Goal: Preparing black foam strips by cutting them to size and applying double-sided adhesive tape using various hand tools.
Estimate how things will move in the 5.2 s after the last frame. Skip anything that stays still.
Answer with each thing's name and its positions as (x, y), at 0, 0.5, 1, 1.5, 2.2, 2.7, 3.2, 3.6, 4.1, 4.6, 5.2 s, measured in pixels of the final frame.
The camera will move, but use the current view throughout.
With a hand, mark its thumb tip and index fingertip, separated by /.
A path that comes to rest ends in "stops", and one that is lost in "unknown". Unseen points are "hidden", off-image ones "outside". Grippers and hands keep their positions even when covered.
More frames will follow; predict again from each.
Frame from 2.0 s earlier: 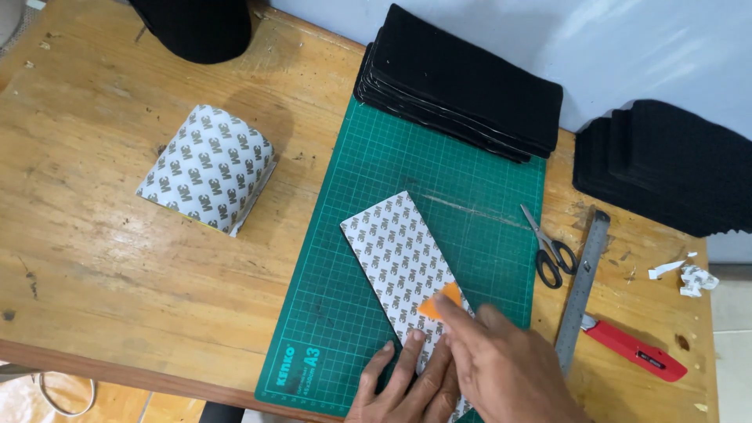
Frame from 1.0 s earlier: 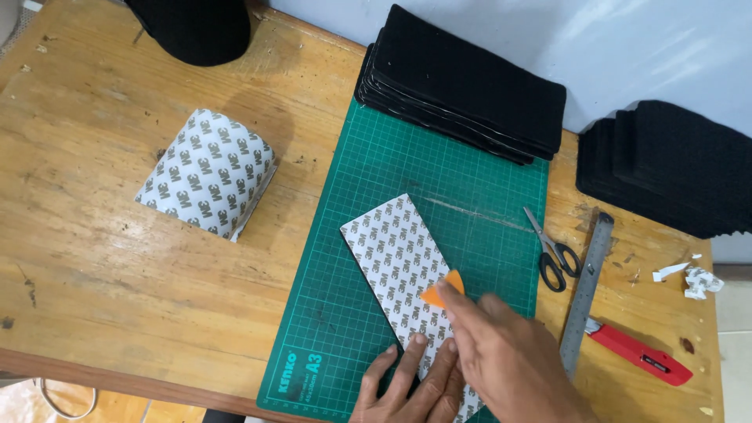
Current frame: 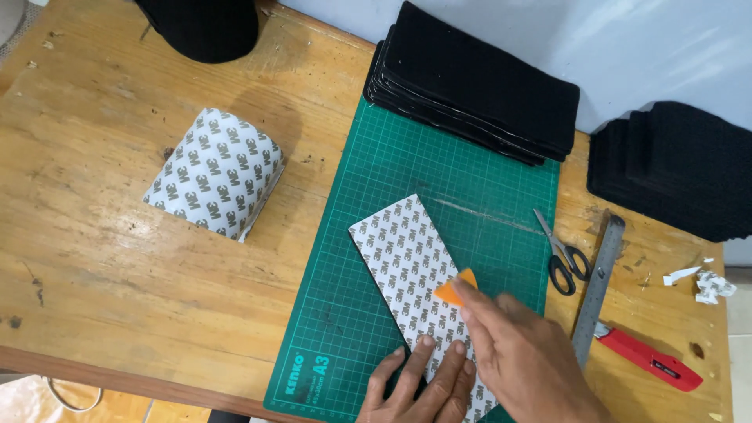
black foam strip with white tape backing: (425, 300) (431, 311) (426, 314) (408, 319) (429, 333) (471, 366) (431, 182) (457, 192) (442, 179) (473, 233) (478, 241)
orange plastic scraper: (456, 288) (420, 199) (391, 203) (383, 226) (359, 222) (523, 203) (548, 216) stops
left hand: (471, 377)/(474, 364) (476, 380)/(473, 366) (473, 375)/(471, 368) (470, 388)/(473, 364) (477, 407)/(475, 369) outside (411, 189)/(406, 208) (490, 256)/(491, 217) (475, 251)/(480, 214) (479, 300)/(494, 281) (468, 305)/(481, 300)
right hand: (466, 319)/(456, 277) (428, 216)/(419, 193) (397, 221)/(389, 194) (388, 248)/(379, 218) (371, 232)/(356, 212) (524, 227)/(523, 208) (507, 282)/(502, 269) (548, 248)/(526, 235) (573, 262)/(567, 257) (557, 257)/(550, 249) (538, 261)/(535, 273)

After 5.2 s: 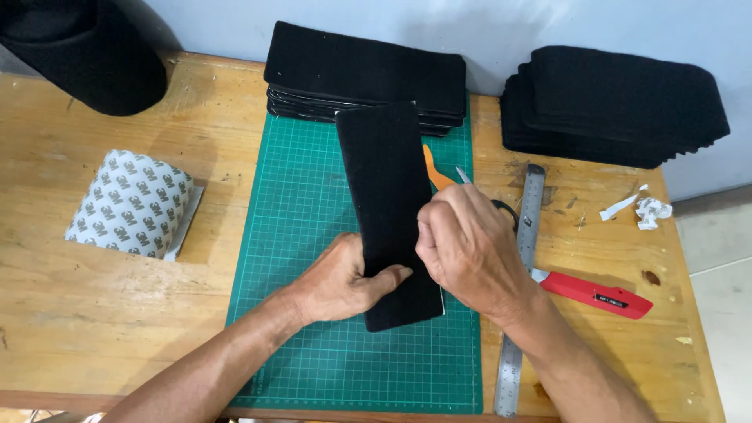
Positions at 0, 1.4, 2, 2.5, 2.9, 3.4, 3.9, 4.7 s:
black foam strip with white tape backing: (389, 215) (348, 178) (332, 183) (327, 178) (324, 173) (338, 173) (392, 236) (341, 296)
black-handled scissors: (484, 197) (484, 197) (484, 197) (484, 197) (485, 206) (492, 197) (455, 188) (406, 238)
left hand: (393, 275)/(403, 269) (384, 237)/(389, 217) (374, 214)/(373, 196) (369, 212)/(366, 190) (369, 209)/(362, 182) (380, 231)/(378, 199) (408, 294)/(400, 275) (349, 208)/(348, 179)
right hand: (424, 217)/(428, 229) (467, 206)/(461, 211) (528, 172)/(520, 161) (463, 204)/(469, 198) (494, 229)/(505, 220) (504, 224)/(515, 222) (424, 224)/(453, 186) (400, 268)/(409, 265)

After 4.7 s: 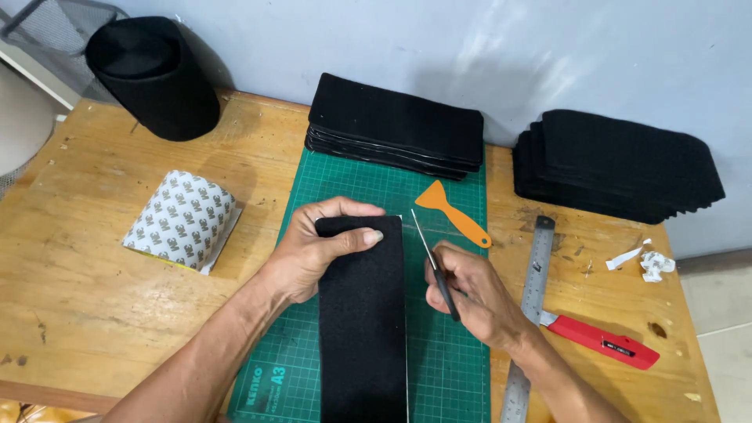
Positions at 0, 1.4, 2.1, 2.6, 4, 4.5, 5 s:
black foam strip with white tape backing: (363, 320) (353, 331) (346, 331) (335, 332) (358, 338) (355, 337) (338, 340)
black-handled scissors: (435, 267) (417, 273) (415, 275) (410, 278) (394, 274) (392, 272) (397, 275)
left hand: (378, 238)/(378, 212) (375, 254)/(385, 228) (372, 253)/(384, 230) (376, 245)/(378, 224) (382, 244)/(375, 232) (379, 244)/(373, 233) (377, 245)/(368, 233)
right hand: (421, 297)/(427, 296) (417, 293)/(432, 310) (418, 293)/(436, 315) (408, 297)/(427, 313) (399, 299)/(412, 313) (398, 298)/(416, 318) (404, 302)/(424, 320)

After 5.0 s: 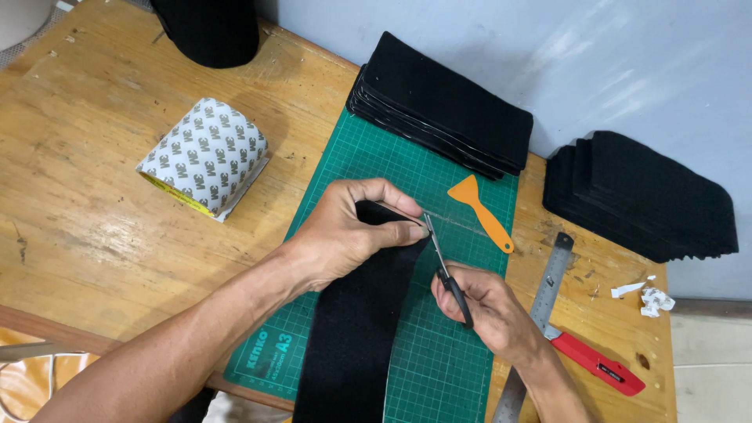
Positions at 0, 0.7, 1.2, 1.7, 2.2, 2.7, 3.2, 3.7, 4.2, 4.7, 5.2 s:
black-handled scissors: (445, 268) (466, 262) (446, 246) (438, 253) (443, 251) (460, 234) (459, 229) (462, 226) (459, 229) (465, 230) (467, 230)
left hand: (426, 231)/(418, 217) (415, 223)/(409, 204) (397, 218)/(409, 196) (420, 248)/(427, 199) (405, 222)/(409, 179) (384, 205)/(386, 170) (391, 219)/(393, 191) (462, 366)/(481, 367) outside outside outside
right hand: (439, 295)/(454, 316) (460, 278)/(464, 299) (446, 275)/(476, 253) (439, 274)/(473, 253) (447, 276)/(485, 251) (454, 267)/(492, 241) (452, 259)/(483, 241) (452, 259)/(483, 240) (456, 262)/(481, 239) (462, 263)/(480, 241) (463, 265)/(483, 240)

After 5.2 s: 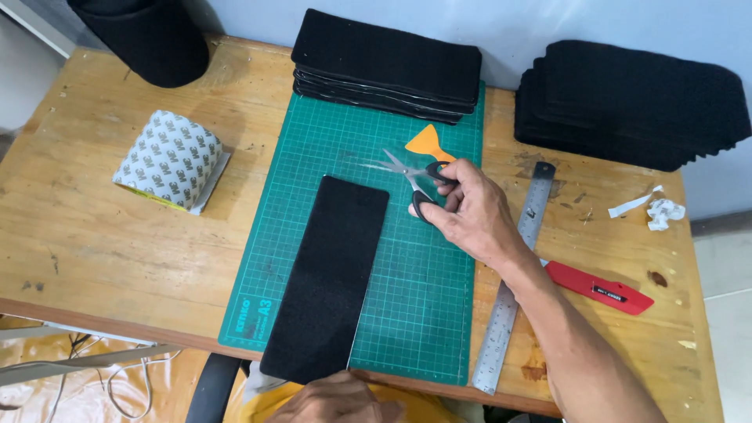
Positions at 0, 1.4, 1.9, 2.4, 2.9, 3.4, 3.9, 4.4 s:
black foam strip with white tape backing: (329, 277) (329, 277) (325, 278) (335, 261) (329, 263) (330, 289) (312, 277) (288, 243)
black-handled scissors: (415, 175) (407, 175) (421, 166) (452, 141) (434, 151) (406, 178) (402, 176) (392, 190)
left hand: outside/(402, 408) (323, 196)/(304, 174) (347, 215)/(328, 177) (365, 182)/(358, 169) (362, 186)/(353, 171) (383, 210)/(378, 197) (367, 208)/(366, 211) (363, 187)/(369, 188)
right hand: (416, 209)/(434, 182) (419, 209)/(431, 183) (420, 199)/(431, 175) (435, 173)/(459, 152) (420, 186)/(443, 159) (404, 216)/(418, 179) (399, 213)/(419, 179) (387, 222)/(409, 190)

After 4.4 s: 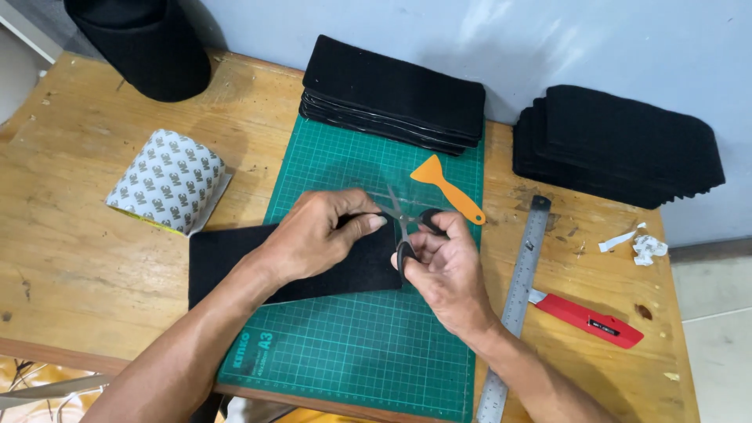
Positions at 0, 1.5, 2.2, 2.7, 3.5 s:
black foam strip with white tape backing: (303, 280) (280, 277) (280, 279) (281, 281) (293, 276)
black-handled scissors: (404, 223) (406, 247) (409, 255) (415, 256) (412, 228)
left hand: (380, 223)/(385, 223) (363, 224)/(376, 229) (360, 225)/(375, 234) (362, 231)/(376, 238) (361, 200)/(377, 190)
right hand: (399, 256)/(420, 224) (402, 272)/(409, 291) (403, 280)/(418, 293) (411, 280)/(432, 294) (423, 257)/(447, 227)

